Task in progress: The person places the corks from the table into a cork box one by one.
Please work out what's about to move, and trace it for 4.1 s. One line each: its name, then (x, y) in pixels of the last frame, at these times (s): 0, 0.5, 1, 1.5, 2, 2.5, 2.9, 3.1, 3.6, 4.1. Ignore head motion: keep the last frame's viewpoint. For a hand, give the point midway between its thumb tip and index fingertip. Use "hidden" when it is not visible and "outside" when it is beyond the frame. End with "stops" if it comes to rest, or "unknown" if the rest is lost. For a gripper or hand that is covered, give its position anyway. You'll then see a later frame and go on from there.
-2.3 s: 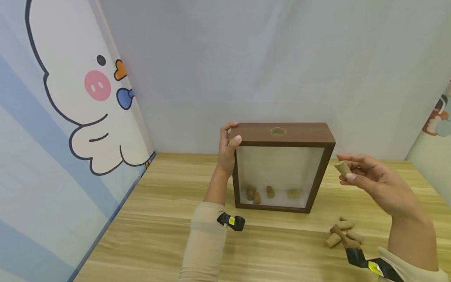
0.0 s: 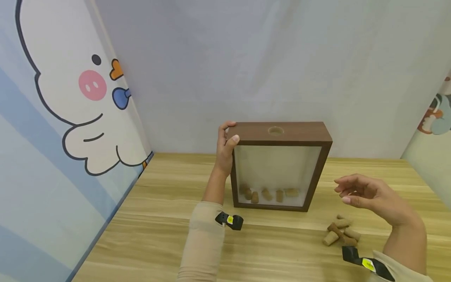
light tan cork: (342, 224) (342, 224) (342, 224) (343, 221) (333, 206) (327, 173) (321, 136) (314, 124) (281, 126) hidden
right hand: (331, 188) (339, 210) (336, 218) (336, 216) (327, 200) (324, 173) (316, 140) (309, 126) (278, 121) (291, 135)

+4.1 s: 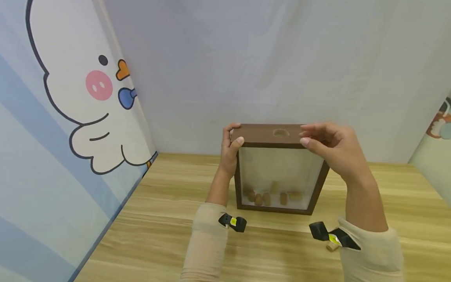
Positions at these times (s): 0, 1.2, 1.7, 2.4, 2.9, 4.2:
light tan cork: (348, 224) (348, 224) (348, 224) (350, 219) (328, 199) (286, 124)
right hand: (295, 136) (340, 213) (340, 213) (338, 212) (317, 193) (280, 125)

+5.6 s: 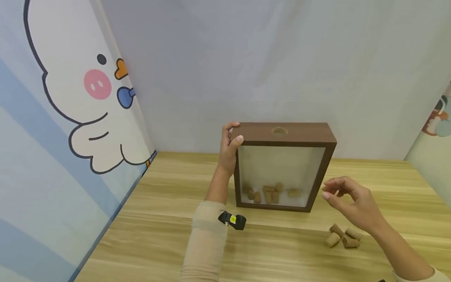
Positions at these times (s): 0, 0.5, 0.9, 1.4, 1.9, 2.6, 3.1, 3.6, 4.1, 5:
light tan cork: (354, 234) (354, 234) (354, 234) (354, 234) (358, 228) (336, 209) (318, 192) (308, 166) (301, 131) (277, 131)
right hand: (317, 189) (329, 219) (343, 222) (344, 225) (347, 224) (326, 204) (310, 189) (300, 166) (294, 132) (275, 123)

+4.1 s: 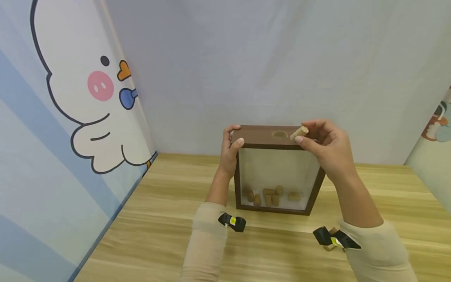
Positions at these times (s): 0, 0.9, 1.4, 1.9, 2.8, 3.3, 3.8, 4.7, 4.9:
light tan cork: (299, 134) (276, 133) hidden hidden hidden hidden hidden hidden hidden
brown cork: (350, 247) (350, 247) (350, 247) (350, 247) (350, 247) (350, 247) (349, 249) (330, 213) (321, 197)
right hand: (292, 135) (274, 126) (307, 155) (327, 195) (339, 227) (344, 237) (343, 242) (321, 210) (314, 195)

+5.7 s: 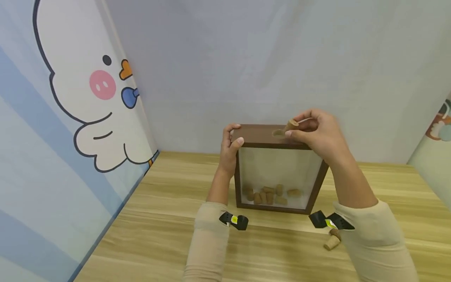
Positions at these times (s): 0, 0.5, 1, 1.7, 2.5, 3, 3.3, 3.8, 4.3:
brown cork: (290, 127) (275, 157) hidden hidden hidden hidden hidden hidden hidden
dark brown cork: (336, 233) (336, 233) (336, 233) (336, 233) (336, 233) (332, 228) (314, 222) (299, 185) (296, 146)
right hand: (284, 128) (282, 130) (297, 186) (320, 224) (327, 229) (323, 224) (306, 219) (291, 183) (287, 147)

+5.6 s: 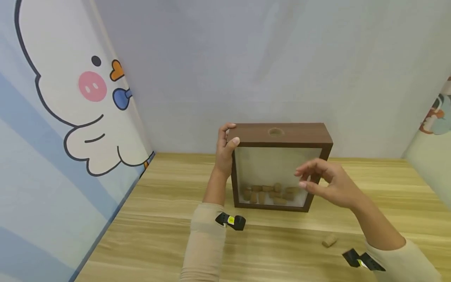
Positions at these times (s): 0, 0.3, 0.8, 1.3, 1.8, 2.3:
light tan cork: (330, 240) (330, 240) (329, 239) (329, 238) (301, 219) hidden
right hand: (292, 179) (303, 216) (319, 234) (319, 234) (295, 216) unknown

